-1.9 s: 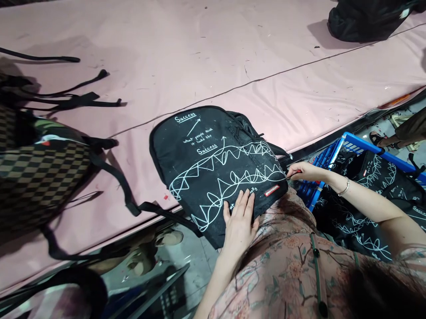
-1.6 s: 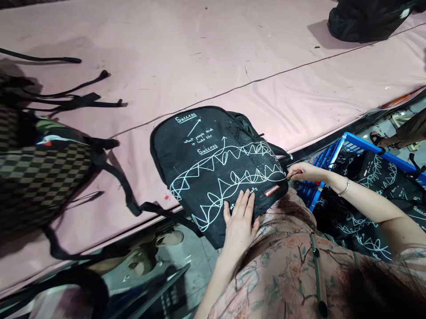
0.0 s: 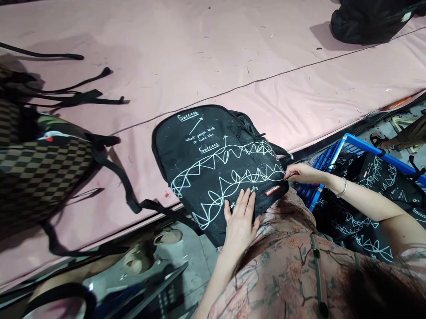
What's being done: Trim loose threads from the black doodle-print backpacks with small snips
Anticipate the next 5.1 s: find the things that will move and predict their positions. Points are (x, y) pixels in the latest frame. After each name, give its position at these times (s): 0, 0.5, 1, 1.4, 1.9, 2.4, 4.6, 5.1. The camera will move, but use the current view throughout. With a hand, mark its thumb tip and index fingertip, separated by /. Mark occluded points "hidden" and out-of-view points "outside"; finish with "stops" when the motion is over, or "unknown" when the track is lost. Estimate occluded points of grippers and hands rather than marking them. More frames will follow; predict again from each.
black doodle-print backpack: (220, 169) (219, 170) (219, 170) (218, 170) (217, 170) (216, 172) (202, 165) (247, 158)
small red-handled snips: (291, 175) (287, 176) (286, 177) (286, 177) (284, 179) (284, 179) hidden (320, 124)

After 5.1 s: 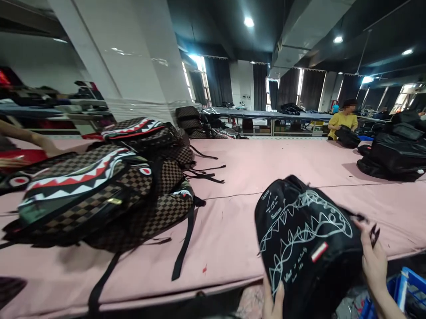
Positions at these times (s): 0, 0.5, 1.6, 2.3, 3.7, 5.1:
black doodle-print backpack: (310, 250) (312, 238) (307, 237) (306, 242) (312, 233) (310, 237)
small red-handled snips: (373, 236) hidden (276, 260) (293, 282) (295, 283) (305, 291)
right hand: (361, 236)/(355, 225) (308, 305)/(298, 304) (262, 253)/(271, 255) (284, 262)/(284, 261) (280, 276)/(289, 282) (296, 290)/(291, 286)

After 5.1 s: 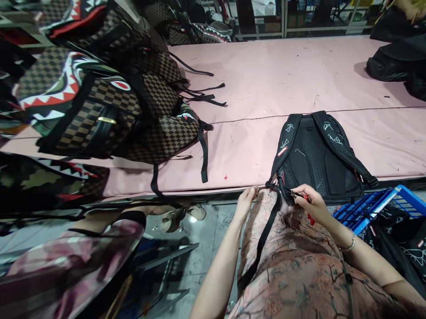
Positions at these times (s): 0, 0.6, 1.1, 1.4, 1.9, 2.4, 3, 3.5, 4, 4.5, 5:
black doodle-print backpack: (316, 160) (315, 168) (313, 170) (313, 170) (314, 171) (315, 171) (316, 171) (315, 171) (316, 174) (310, 184) (302, 182)
small red-handled snips: (304, 200) (293, 191) (289, 193) (289, 192) (274, 173) (280, 182) (281, 186) (279, 183) (289, 182) (288, 201) (289, 185)
left hand: (257, 187)/(261, 192) (278, 196)/(271, 191) (285, 203)/(276, 199) (285, 203)/(276, 200) (278, 195)/(266, 188) (269, 194)/(271, 191) (272, 194)/(273, 190) (272, 195)/(272, 192) (277, 203)/(270, 196) (262, 197)/(265, 191) (267, 187)/(265, 180)
right hand: (295, 199)/(291, 196) (294, 192)/(290, 190) (292, 195)/(287, 191) (295, 193)/(291, 193) (274, 176)/(273, 174) (285, 181)/(282, 179) (283, 186)/(281, 185) (283, 183)/(280, 182) (279, 170)/(280, 178) (275, 193)/(283, 194) (282, 184)/(284, 184)

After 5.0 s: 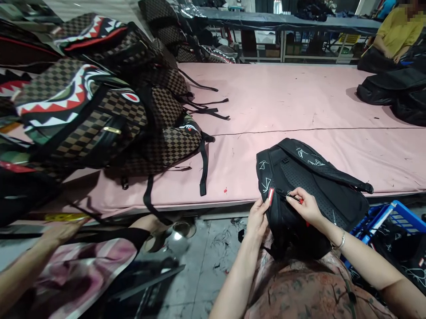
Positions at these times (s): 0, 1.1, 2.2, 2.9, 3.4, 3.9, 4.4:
black doodle-print backpack: (308, 197) (301, 195) (291, 193) (288, 192) (288, 192) (290, 193) (290, 195)
small red-handled snips: (295, 199) (286, 191) (272, 172) (268, 172) (269, 171) (269, 175) (268, 178)
left hand: (273, 201)/(270, 194) (269, 199)/(271, 191) (261, 203)/(260, 189) (261, 201)/(260, 187) (261, 199)/(261, 186) (266, 200)/(264, 183) (267, 198)/(264, 184)
right hand: (288, 198)/(290, 199) (281, 193)/(282, 192) (270, 181)/(270, 179) (267, 180)/(267, 178) (269, 178)/(269, 176) (268, 184)/(268, 182) (266, 186)/(266, 184)

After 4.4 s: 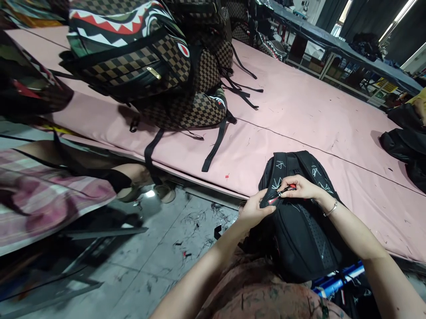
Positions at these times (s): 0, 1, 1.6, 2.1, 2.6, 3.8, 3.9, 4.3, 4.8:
black doodle-print backpack: (302, 216) (299, 215) (302, 216) (301, 217) (307, 218) (316, 221) (315, 222) (313, 221) (310, 223)
small red-handled snips: (286, 190) (286, 181) (289, 180) (283, 188) (302, 196) (304, 219) (301, 220) (292, 223) (290, 221)
left hand: (277, 208)/(277, 192) (271, 204)/(272, 195) (274, 203)/(275, 193) (278, 203)/(278, 192) (288, 208)/(287, 188) (295, 201)/(287, 184) (293, 201)/(289, 192) (266, 209)/(263, 214) (259, 182)/(260, 180)
right hand: (282, 197)/(281, 193) (285, 186)/(282, 183) (288, 185)/(284, 181) (283, 192)/(279, 189) (301, 197)/(298, 192) (306, 199)/(301, 198) unknown

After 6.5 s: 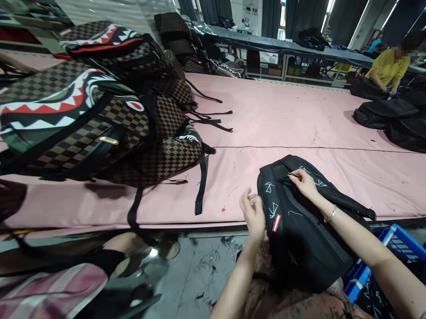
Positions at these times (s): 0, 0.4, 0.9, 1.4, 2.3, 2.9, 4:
small red-handled snips: (290, 179) (306, 192) (280, 180) (270, 177) (274, 175) (271, 177) (291, 182)
left hand: (267, 207)/(262, 195) (273, 193)/(274, 189) (263, 175)/(263, 178) (257, 174)/(257, 175) (262, 174)/(261, 176) (254, 174)/(256, 174) (259, 191)/(263, 195)
right hand: (291, 176)/(291, 176) (309, 191)/(307, 191) (281, 182)/(281, 180) (271, 179)/(271, 177) (276, 175)/(277, 174) (272, 178)/(272, 177) (290, 182)/(289, 182)

